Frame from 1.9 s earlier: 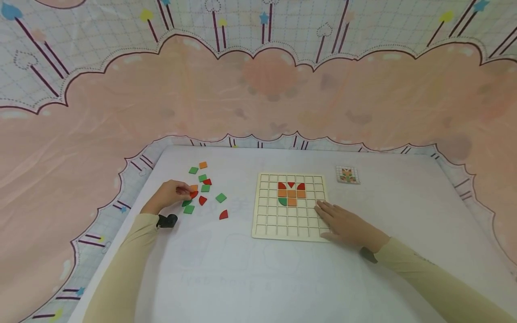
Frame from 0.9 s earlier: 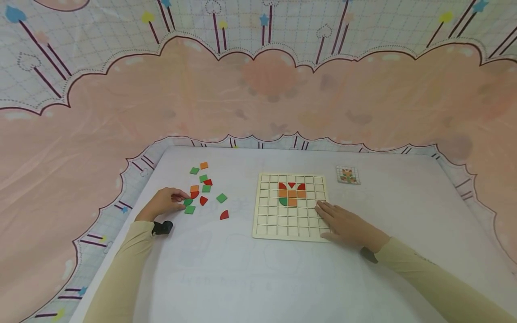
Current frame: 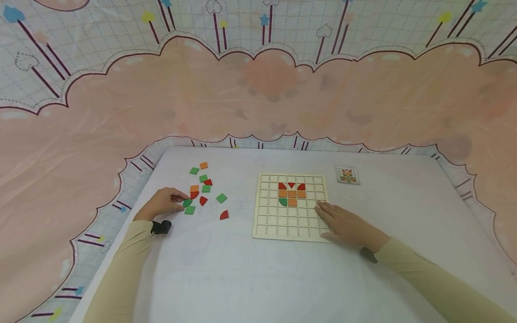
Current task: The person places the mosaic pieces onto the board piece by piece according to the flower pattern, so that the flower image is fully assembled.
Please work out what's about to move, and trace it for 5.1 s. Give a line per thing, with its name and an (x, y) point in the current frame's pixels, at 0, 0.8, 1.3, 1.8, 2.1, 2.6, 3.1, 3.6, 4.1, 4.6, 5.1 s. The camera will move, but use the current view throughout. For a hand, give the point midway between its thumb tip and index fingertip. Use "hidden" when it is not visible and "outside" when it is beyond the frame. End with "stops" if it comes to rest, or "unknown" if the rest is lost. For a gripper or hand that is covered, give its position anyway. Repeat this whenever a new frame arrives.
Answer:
green quarter-circle tile: (187, 203) (194, 194) (231, 186) (265, 190) (279, 193) (297, 198) (302, 202) stops
left hand: (181, 204) (188, 196) (224, 188) (259, 192) (273, 195) (292, 200) (297, 203) (297, 203) (295, 204) (292, 201) (268, 194)

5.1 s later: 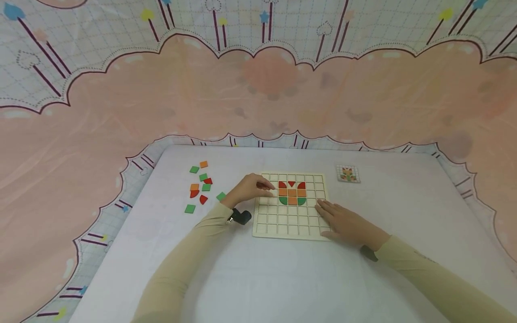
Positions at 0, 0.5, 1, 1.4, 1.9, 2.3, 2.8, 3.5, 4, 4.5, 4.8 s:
green square tile: (221, 196) (221, 196) (221, 196) (222, 196) (222, 195) (222, 194) (220, 194) (220, 194) (240, 191) (279, 201) (290, 207)
left hand: (268, 192) (236, 188) (220, 195) (218, 197) (218, 196) (218, 195) (216, 196) (214, 196) (235, 192) (272, 202) (284, 208)

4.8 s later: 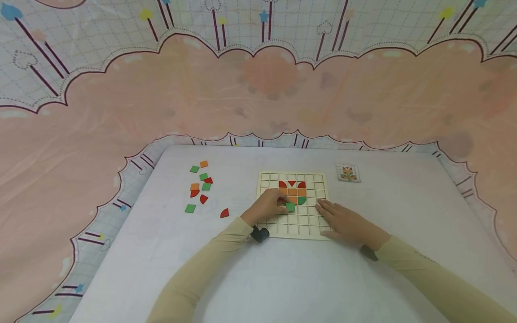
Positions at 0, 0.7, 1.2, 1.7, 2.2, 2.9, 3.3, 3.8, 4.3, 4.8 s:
red quarter-circle tile: (225, 214) (225, 214) (225, 214) (225, 214) (225, 214) (232, 208) (241, 203) (248, 202) stops
left hand: (284, 208) (286, 210) (269, 201) (224, 190) (216, 204) (227, 209) (236, 203) (243, 200) stops

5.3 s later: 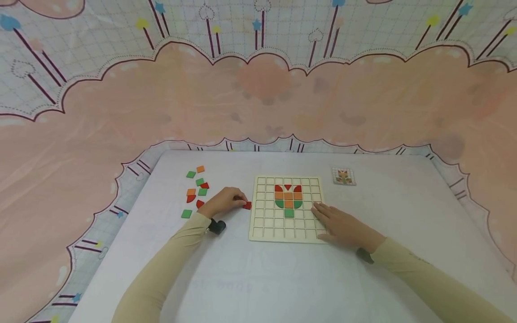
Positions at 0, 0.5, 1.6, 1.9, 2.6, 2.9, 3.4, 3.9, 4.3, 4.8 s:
red quarter-circle tile: (247, 205) (248, 205) (263, 204) (276, 212) stops
left hand: (242, 204) (243, 206) (257, 204) (269, 211) (272, 212) (272, 212) (273, 214) (272, 214) (267, 212) (228, 199)

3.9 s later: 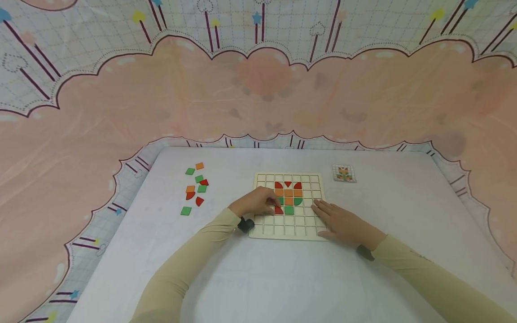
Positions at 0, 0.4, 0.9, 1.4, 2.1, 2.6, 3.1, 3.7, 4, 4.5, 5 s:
red quarter-circle tile: (200, 201) (200, 201) (200, 201) (200, 201) (198, 201) (202, 202) (205, 202) (209, 201) (209, 202) (212, 198) (230, 194)
left hand: (272, 211) (267, 209) (228, 196) (201, 200) (195, 202) (197, 202) (199, 202) (205, 202) (204, 203) (208, 200) (225, 195)

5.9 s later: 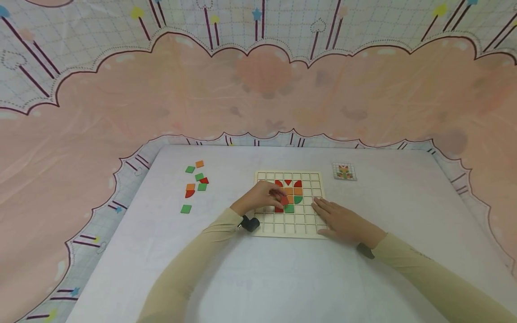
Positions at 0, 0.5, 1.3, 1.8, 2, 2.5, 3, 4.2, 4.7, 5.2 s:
red quarter-circle tile: (284, 200) (298, 207) stops
left hand: (279, 203) (294, 208) (293, 211) (295, 211) (296, 211) (295, 208) (292, 212) (269, 197) (225, 188) (202, 187)

